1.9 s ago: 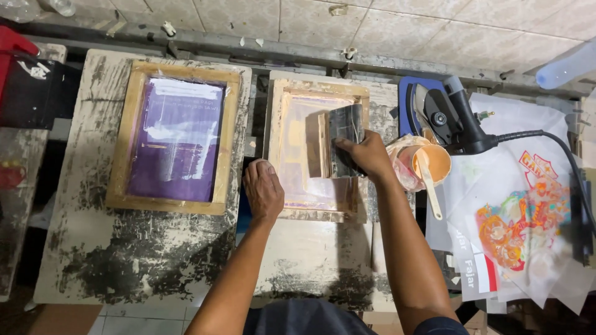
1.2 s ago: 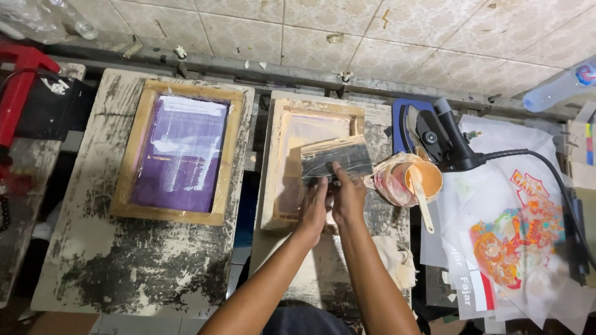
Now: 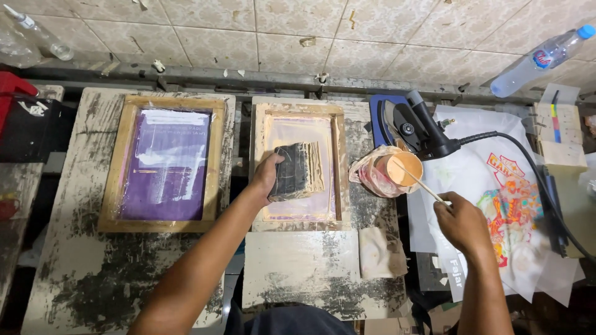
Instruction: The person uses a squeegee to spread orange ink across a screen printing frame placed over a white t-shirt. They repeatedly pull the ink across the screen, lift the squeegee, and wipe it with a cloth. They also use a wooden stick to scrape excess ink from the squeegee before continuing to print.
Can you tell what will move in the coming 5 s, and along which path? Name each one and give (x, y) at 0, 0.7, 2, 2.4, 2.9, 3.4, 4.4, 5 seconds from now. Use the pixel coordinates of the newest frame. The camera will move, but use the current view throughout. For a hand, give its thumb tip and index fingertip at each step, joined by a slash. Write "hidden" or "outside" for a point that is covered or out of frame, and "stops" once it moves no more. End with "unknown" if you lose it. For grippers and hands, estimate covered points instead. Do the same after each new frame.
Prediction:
metal-handled squeegee: (296, 171) (290, 163) (293, 168) (292, 174) (289, 181) (287, 188) (267, 185) (277, 179)
flat wooden stick: (420, 183) (358, 200) (355, 195) (357, 183) (350, 167) (357, 157) (311, 160) (356, 174)
left hand: (282, 158)/(277, 155) (277, 146)/(276, 142) (278, 152)/(284, 149) (277, 161)/(284, 154) (267, 167)/(275, 158) (276, 170)/(270, 160) (246, 174)/(245, 160) (261, 166)/(264, 162)
right hand: (440, 206)/(437, 202) (399, 210)/(390, 208) (390, 202)/(383, 200) (389, 190)/(382, 185) (377, 173)/(372, 170) (368, 165)/(372, 168) (323, 194)/(320, 181) (385, 198)/(374, 194)

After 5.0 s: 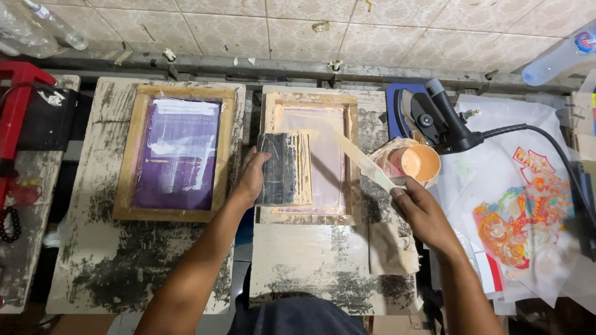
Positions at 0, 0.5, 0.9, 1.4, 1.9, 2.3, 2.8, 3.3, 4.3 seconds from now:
metal-handled squeegee: (284, 168) (289, 162) (290, 161) (295, 166) (291, 174) (286, 183) (271, 180) (273, 173) (283, 163)
flat wooden stick: (366, 165) (368, 193) (351, 202) (356, 192) (353, 171) (361, 142) (350, 147) (331, 156) (347, 179)
left hand: (268, 156)/(272, 151) (278, 141)/(265, 134) (278, 142)/(262, 133) (285, 146)/(270, 134) (280, 152)/(267, 140) (268, 170)/(268, 153) (260, 163)/(247, 154) (260, 155)/(248, 148) (269, 154)/(275, 155)
right hand: (396, 190)/(385, 186) (391, 204)/(379, 205) (386, 210)/(374, 212) (394, 203)/(383, 204) (387, 179)/(377, 183) (385, 154)/(382, 166) (350, 185)/(349, 165) (339, 205)/(337, 178) (384, 208)/(371, 193)

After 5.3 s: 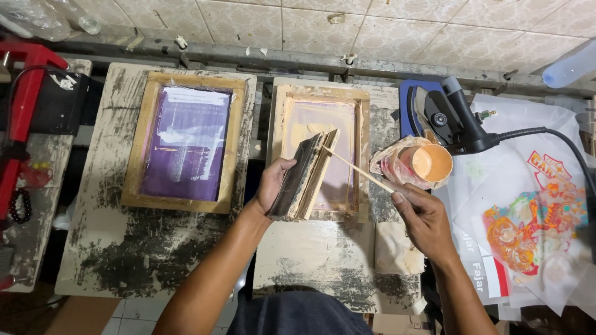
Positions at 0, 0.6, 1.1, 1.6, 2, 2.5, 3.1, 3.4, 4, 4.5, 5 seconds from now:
metal-handled squeegee: (304, 176) (284, 178) (278, 171) (277, 167) (292, 174) (295, 174) (287, 168) (285, 169) (289, 165) (291, 170) (286, 167)
flat wooden stick: (361, 171) (353, 153) (333, 156) (339, 156) (378, 151) (356, 154) (346, 182) (344, 200) (370, 193) (356, 176) (341, 221)
left hand: (295, 163)/(308, 164) (274, 166)/(284, 166) (265, 155)/(274, 154) (255, 153)/(263, 153) (281, 153)/(263, 145) (285, 152)/(273, 142) (274, 148)/(277, 152) (276, 149)/(278, 152) (278, 145)/(275, 143) (285, 148)/(275, 141) (274, 145)/(281, 143)
right hand: (395, 196)/(381, 184) (369, 178)/(372, 162) (349, 198)/(345, 182) (349, 199)/(344, 182) (406, 186)/(398, 174) (388, 176)/(383, 164) (387, 203)/(377, 189) (384, 218)/(371, 204) (402, 212)/(393, 200) (388, 197)/(382, 186) (379, 231)/(367, 222)

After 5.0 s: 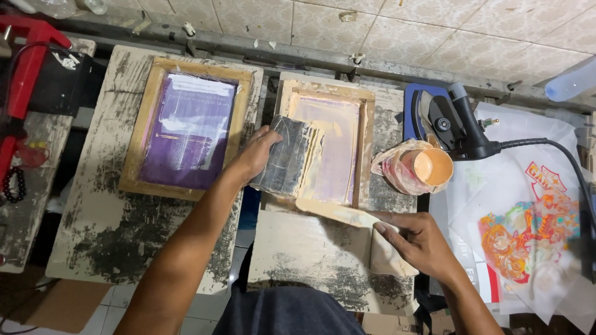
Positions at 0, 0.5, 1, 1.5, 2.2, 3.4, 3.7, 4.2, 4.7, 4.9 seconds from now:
metal-handled squeegee: (289, 158) (295, 168) (292, 168) (294, 167) (297, 175) (277, 177) (279, 178) (280, 176) (273, 177) (272, 177)
flat wooden stick: (341, 214) (373, 161) (361, 170) (352, 189) (361, 175) (346, 152) (336, 155) (339, 169) (350, 162) (352, 162)
left hand: (279, 135)/(285, 134) (285, 145)/(290, 144) (292, 143)/(275, 131) (290, 145)/(275, 130) (286, 155)/(279, 134) (265, 156)/(254, 139) (268, 158)/(257, 140) (269, 156)/(258, 137) (261, 157)/(250, 139) (263, 158)/(251, 139)
right hand: (378, 226)/(367, 216) (403, 191)/(396, 180) (391, 199)/(390, 177) (384, 208)/(380, 202) (401, 200)/(395, 186) (359, 184)/(358, 173) (340, 195)/(338, 182) (354, 212)/(345, 197) (360, 198)/(362, 181) (358, 195)/(360, 183)

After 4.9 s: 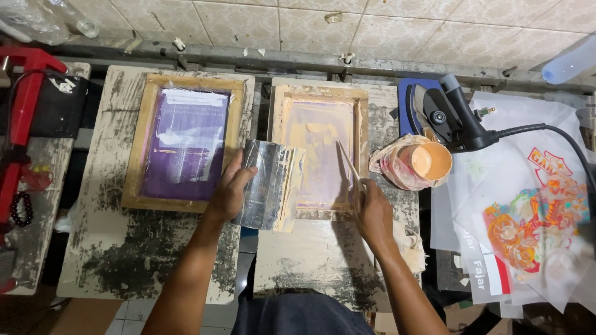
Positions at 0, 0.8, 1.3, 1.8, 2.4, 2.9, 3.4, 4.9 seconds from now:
metal-handled squeegee: (269, 186) (294, 183) (319, 160) (362, 128) (348, 114) (312, 119) (310, 154) (315, 137)
flat wooden stick: (349, 164) (428, 169) (432, 180) stops
left hand: (257, 168)/(246, 149) (284, 173)/(265, 163) (329, 164)/(310, 160) (298, 149)/(287, 141) (280, 156)/(274, 147) stops
right hand: (358, 197)/(359, 184) (434, 183)/(457, 175) (316, 212)/(330, 171) (351, 153)/(365, 143) (351, 122)/(352, 126) (321, 131)/(322, 125) (323, 159)/(315, 155) (317, 147)/(315, 140)

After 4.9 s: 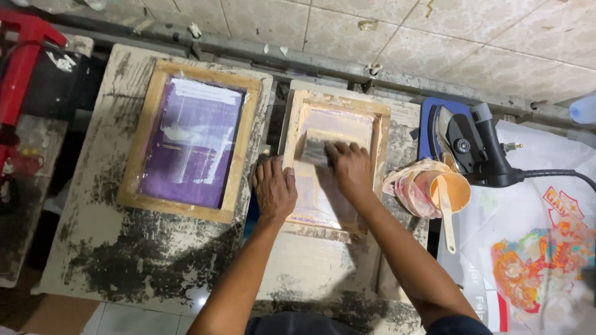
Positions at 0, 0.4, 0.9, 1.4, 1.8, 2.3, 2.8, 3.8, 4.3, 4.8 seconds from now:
metal-handled squeegee: (328, 150) (337, 127) (331, 162) (334, 159) (329, 150) (327, 148) (335, 122) (333, 162) (320, 171) (325, 169)
right hand: (329, 161)/(327, 153) (345, 137)/(346, 132) (340, 173)/(336, 162) (343, 173)/(339, 159) (339, 159)/(338, 155) (332, 153)/(328, 145) (344, 134)/(343, 125) (341, 172)/(339, 164) (334, 183)/(332, 175) (330, 173)/(328, 171)

